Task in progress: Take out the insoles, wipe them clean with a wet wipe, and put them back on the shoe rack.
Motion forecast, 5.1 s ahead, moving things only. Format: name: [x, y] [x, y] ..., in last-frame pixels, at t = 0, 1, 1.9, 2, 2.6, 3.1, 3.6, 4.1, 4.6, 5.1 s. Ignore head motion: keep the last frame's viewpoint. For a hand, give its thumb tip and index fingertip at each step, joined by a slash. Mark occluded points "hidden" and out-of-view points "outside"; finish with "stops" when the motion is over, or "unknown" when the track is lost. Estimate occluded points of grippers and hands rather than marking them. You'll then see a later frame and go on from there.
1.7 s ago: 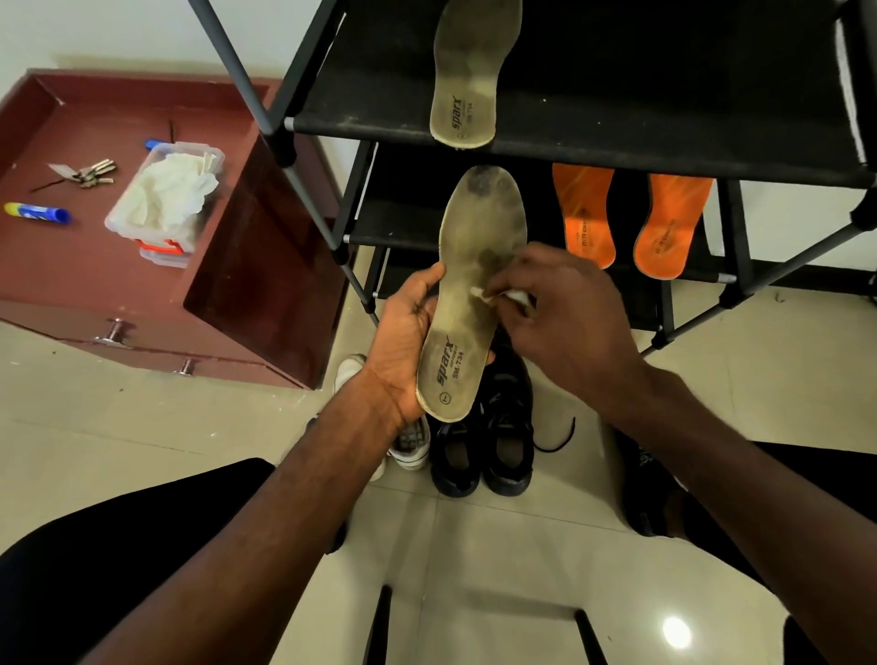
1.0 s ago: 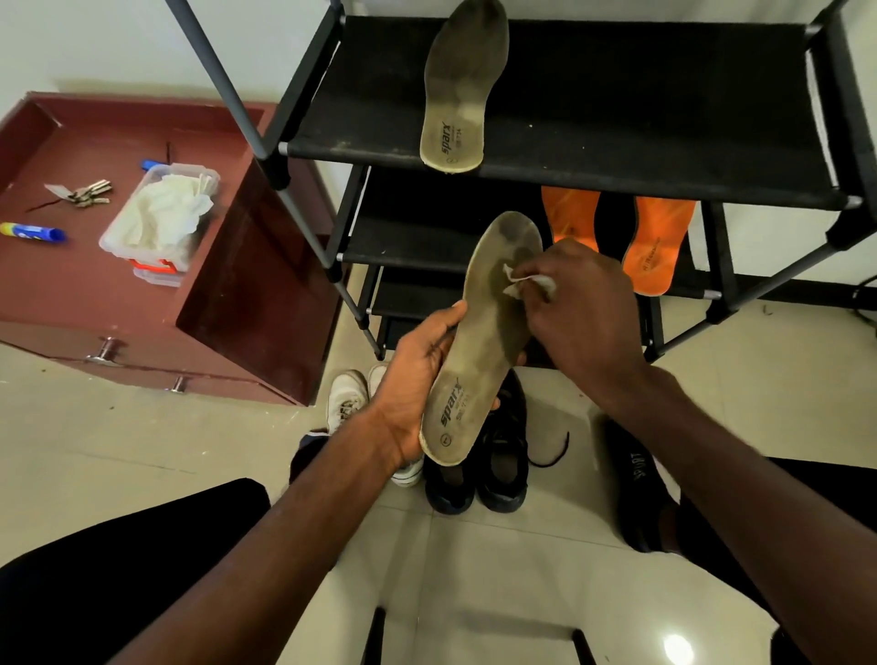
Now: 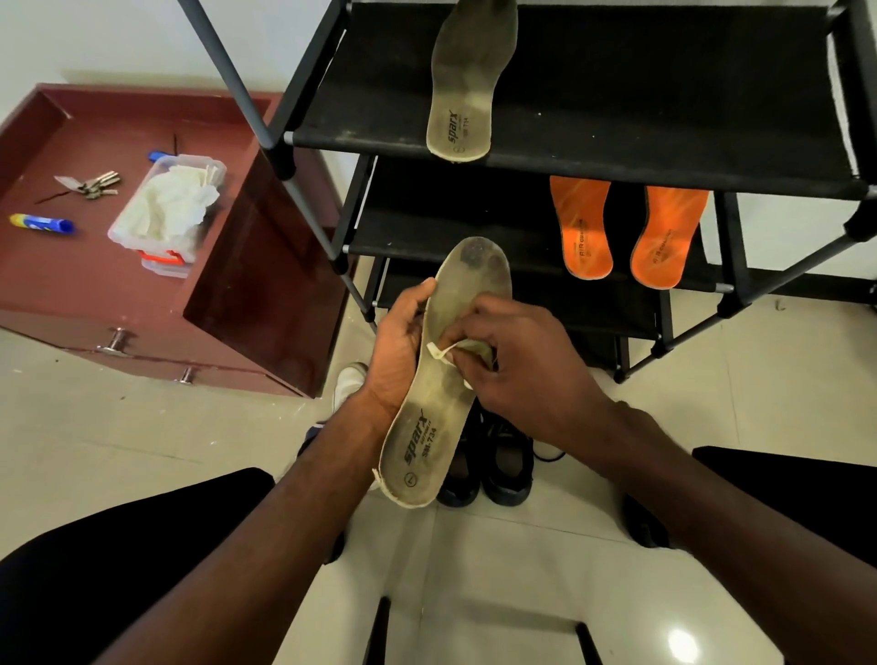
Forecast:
dirty olive Sparx insole: [445, 373] [459, 387] [461, 389] [466, 390] [450, 361] [448, 362] [435, 354] [441, 350] [477, 332] [461, 312]
crumpled white wet wipe: [455, 354] [489, 308] [486, 316] [470, 327] [468, 353] [434, 377] [417, 425] [481, 349] [518, 320] [470, 333]
left hand: [440, 285]/[478, 318] [459, 293]/[509, 315] [464, 301]/[509, 326] [465, 298]/[496, 324] [431, 281]/[488, 298] [430, 289]/[484, 308] [412, 286]/[467, 305] [405, 282]/[470, 308] [432, 301]/[490, 315] [437, 302]/[482, 313]
right hand: [453, 357]/[440, 343] [479, 315]/[479, 295] [504, 324]/[484, 309] [485, 325]/[464, 314] [478, 352]/[461, 339] [436, 377]/[424, 371] [416, 422]/[406, 416] [473, 334]/[477, 325] [512, 307]/[516, 308] [478, 344]/[467, 331]

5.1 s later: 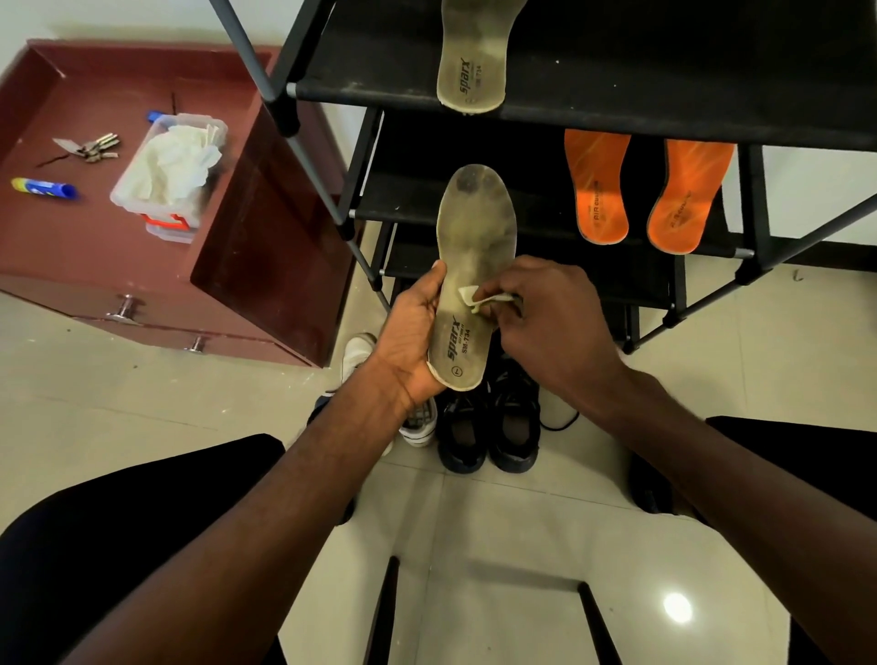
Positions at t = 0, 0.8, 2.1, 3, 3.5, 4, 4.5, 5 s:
dirty olive Sparx insole: [471, 276] [468, 271] [489, 284] [607, 156] [574, 35] stops
crumpled white wet wipe: [481, 298] [484, 303] [560, 327] [715, 159] [646, 100] [645, 163] [651, 233] [652, 250]
left hand: [447, 266]/[492, 278] [446, 268]/[493, 277] [475, 295]/[496, 299] [592, 152]/[587, 127] [560, 25]/[531, 10] [561, 116]/[581, 85] [606, 212]/[607, 251] [627, 246]/[631, 236]
right hand: [489, 308]/[477, 295] [483, 324]/[469, 310] [559, 329]/[543, 325] [726, 146]/[731, 103] [653, 105]/[656, 76] [661, 190]/[653, 127] [641, 233]/[654, 210] [664, 262]/[667, 221]

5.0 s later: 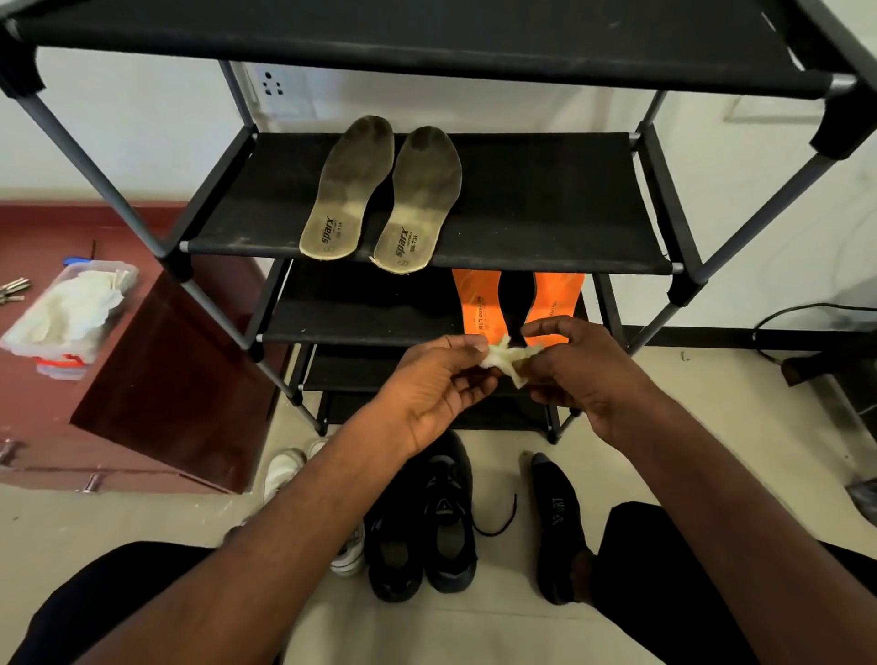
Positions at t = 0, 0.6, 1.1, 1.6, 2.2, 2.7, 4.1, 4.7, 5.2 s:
crumpled white wet wipe: [508, 359] [504, 380] [530, 376] [543, 365] [502, 369] [388, 409] [376, 383] [353, 393] [355, 402]
orange Air Cushion insole: [480, 299] [480, 299] [480, 299] [482, 300] [414, 388] [357, 462] [339, 522] [335, 525] [353, 527]
left hand: [487, 357]/[491, 348] [486, 365]/[486, 343] [515, 355]/[511, 342] [488, 305]/[461, 307] [413, 431]/[404, 427] [367, 541]/[383, 475] [320, 387]/[381, 392] [334, 390]/[391, 398] [331, 390]/[388, 395]
right hand: [518, 369]/[516, 334] [504, 385]/[494, 366] [517, 379]/[514, 370] [548, 378]/[526, 349] [503, 381]/[489, 360] [385, 418]/[390, 405] [382, 397]/[380, 376] [380, 405]/[362, 388] [370, 433]/[352, 421]

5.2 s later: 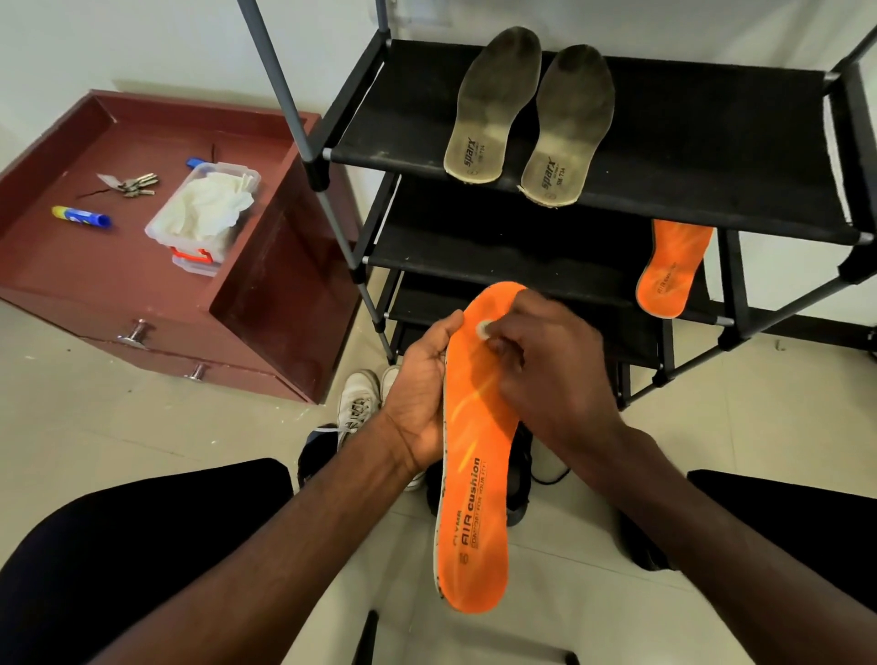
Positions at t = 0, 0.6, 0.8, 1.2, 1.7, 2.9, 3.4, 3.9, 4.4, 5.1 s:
crumpled white wet wipe: [485, 330] [492, 333] [469, 351] [478, 347] [555, 335] [442, 365] [460, 358] [475, 348] [449, 371] [489, 338]
orange Air Cushion insole: [478, 444] [474, 442] [471, 441] [471, 444] [469, 422] [462, 423] stops
left hand: [459, 315]/[510, 330] [463, 322]/[515, 338] [459, 320]/[509, 335] [462, 322]/[510, 337] [465, 288]/[514, 308] [453, 312]/[502, 336] [446, 316]/[494, 334] [446, 313]/[491, 328] [447, 310]/[492, 333] [452, 302]/[494, 322]
right hand: [497, 362]/[480, 348] [528, 365]/[509, 337] [500, 392]/[479, 366] [507, 388]/[487, 362] [566, 319]/[556, 310] [463, 402]/[444, 379] [486, 387]/[472, 350] [490, 389]/[478, 346] [461, 406]/[449, 368] [497, 363]/[487, 336]

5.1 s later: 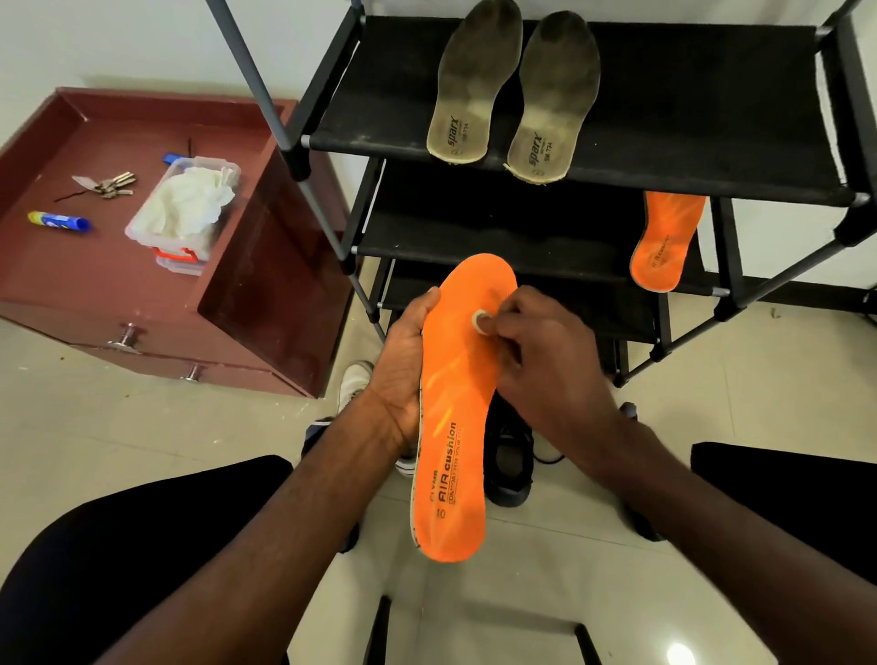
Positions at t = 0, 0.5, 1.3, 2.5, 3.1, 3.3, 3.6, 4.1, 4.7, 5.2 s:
crumpled white wet wipe: [482, 322] [495, 331] [483, 318] [457, 345] [500, 310] [452, 347] [450, 346] [460, 334] [467, 330] [525, 296]
orange Air Cushion insole: [458, 406] [465, 402] [478, 364] [472, 367] [477, 376] [468, 365] [476, 368] [477, 361] [477, 360] [485, 381]
left hand: [443, 288]/[487, 306] [438, 288]/[498, 321] [446, 298]/[502, 318] [439, 302]/[494, 324] [443, 306]/[491, 325] [436, 301]/[490, 322] [444, 308]/[498, 332] [444, 301]/[501, 320] [447, 304]/[500, 322] [471, 309]/[524, 332]
right hand: [492, 347]/[480, 321] [500, 336]/[489, 306] [504, 339]/[492, 308] [479, 375]/[470, 342] [499, 341]/[491, 316] [476, 375]/[460, 341] [469, 379]/[440, 354] [480, 362]/[455, 331] [479, 368]/[457, 333] [539, 324]/[522, 293]

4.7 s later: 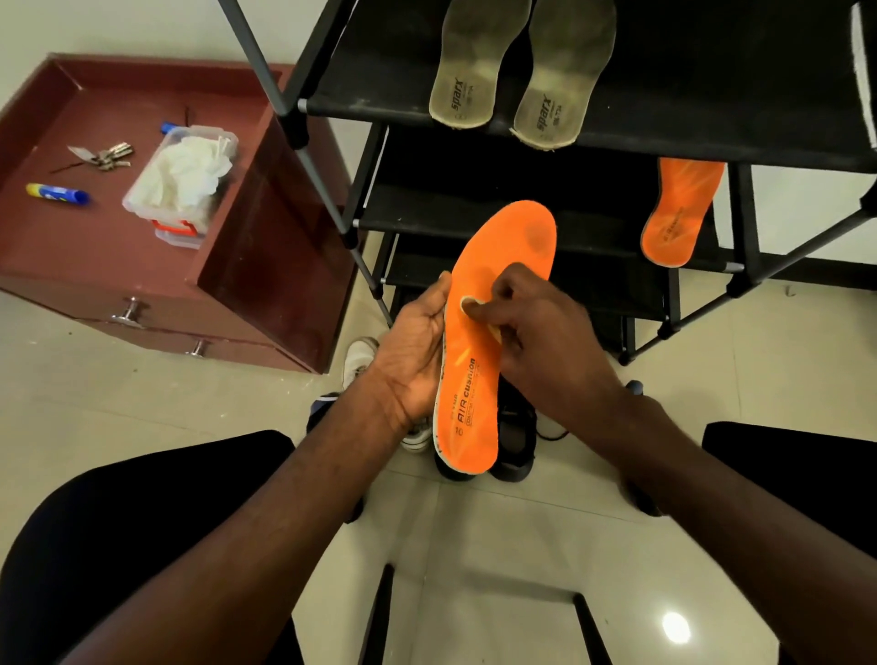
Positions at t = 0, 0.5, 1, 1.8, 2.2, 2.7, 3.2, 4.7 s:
crumpled white wet wipe: [470, 306] [530, 271] [551, 274] [510, 298] [518, 305] [509, 303] [514, 303] [468, 306]
orange Air Cushion insole: [480, 336] [488, 358] [496, 372] [478, 335] [492, 315] [484, 315] [487, 314] [492, 280]
left hand: [450, 278]/[505, 298] [474, 284]/[528, 307] [485, 289]/[540, 317] [463, 268]/[515, 302] [478, 270]/[521, 302] [474, 272]/[516, 303] [475, 274]/[518, 297] [453, 269]/[503, 290]
right hand: [482, 344]/[460, 309] [545, 299]/[527, 268] [558, 287]/[538, 258] [507, 303]/[507, 269] [522, 290]/[520, 267] [513, 264]/[510, 273] [493, 307]/[507, 282] [488, 339]/[474, 305]

